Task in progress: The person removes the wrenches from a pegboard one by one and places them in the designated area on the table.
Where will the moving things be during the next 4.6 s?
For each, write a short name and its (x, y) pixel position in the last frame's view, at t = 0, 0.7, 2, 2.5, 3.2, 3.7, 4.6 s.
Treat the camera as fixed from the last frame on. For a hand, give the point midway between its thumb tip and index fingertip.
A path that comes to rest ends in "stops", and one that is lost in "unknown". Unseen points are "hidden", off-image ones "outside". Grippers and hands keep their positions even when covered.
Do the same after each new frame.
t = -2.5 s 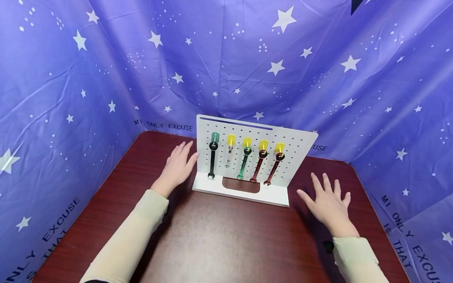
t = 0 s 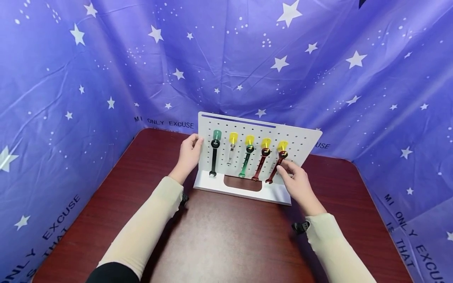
red combination wrench: (276, 167) (275, 169) (277, 176) (277, 178) (278, 178) (279, 178) (286, 184)
right hand: (282, 166) (279, 167) (280, 173) (280, 173) (282, 172) (283, 172) (289, 178)

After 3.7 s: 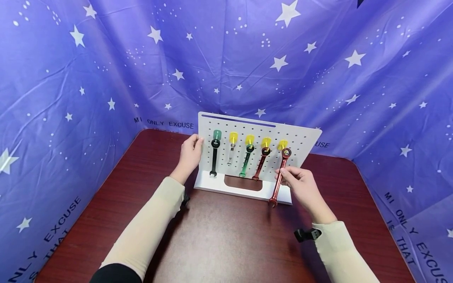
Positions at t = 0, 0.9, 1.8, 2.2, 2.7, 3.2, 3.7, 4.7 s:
red combination wrench: (280, 178) (286, 184) (292, 189) (295, 191) (297, 193) (300, 196) (303, 198) (305, 208)
right hand: (283, 171) (289, 177) (296, 182) (297, 184) (301, 187) (303, 188) (306, 190) (308, 199)

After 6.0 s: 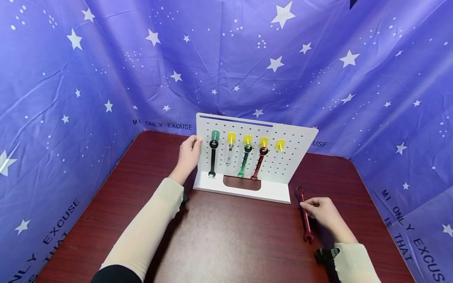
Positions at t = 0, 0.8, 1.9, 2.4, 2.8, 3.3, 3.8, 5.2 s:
right hand: (306, 207) (306, 209) (308, 212) (310, 203) (310, 198) (306, 193) (300, 191) (292, 191)

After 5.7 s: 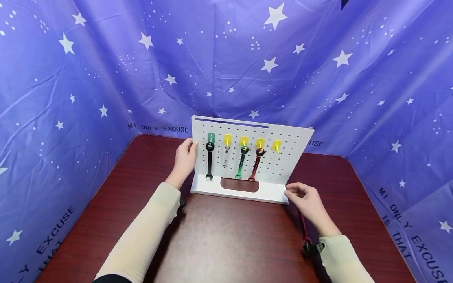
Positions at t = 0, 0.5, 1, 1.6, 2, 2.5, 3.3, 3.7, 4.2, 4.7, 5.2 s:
right hand: (289, 192) (285, 188) (282, 187) (281, 187) (277, 184) (273, 180) (267, 175) (265, 171) (262, 168) stops

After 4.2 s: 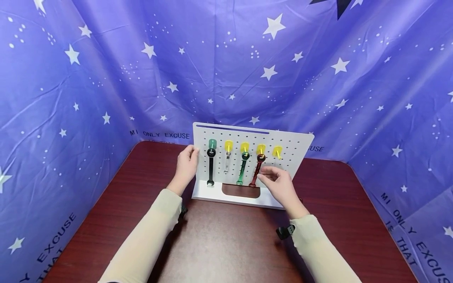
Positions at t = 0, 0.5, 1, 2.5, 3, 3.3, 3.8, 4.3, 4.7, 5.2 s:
red combination wrench: (257, 171) (257, 170) (257, 171) (261, 181) (261, 183) (261, 183) (261, 182) (263, 182) (266, 185) (270, 188)
right hand: (263, 173) (260, 170) (262, 170) (264, 176) (264, 176) (265, 177) (265, 175) (267, 176) (269, 178) (273, 181)

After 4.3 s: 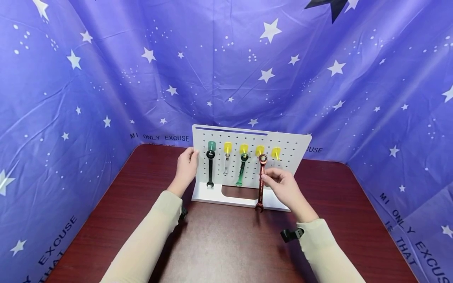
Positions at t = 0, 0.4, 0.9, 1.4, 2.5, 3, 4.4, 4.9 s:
red combination wrench: (262, 183) (265, 186) (269, 189) (273, 192) (286, 200) (289, 202) (303, 210) (307, 214)
right hand: (265, 177) (268, 179) (272, 182) (277, 185) (290, 192) (293, 195) (307, 203) (310, 205)

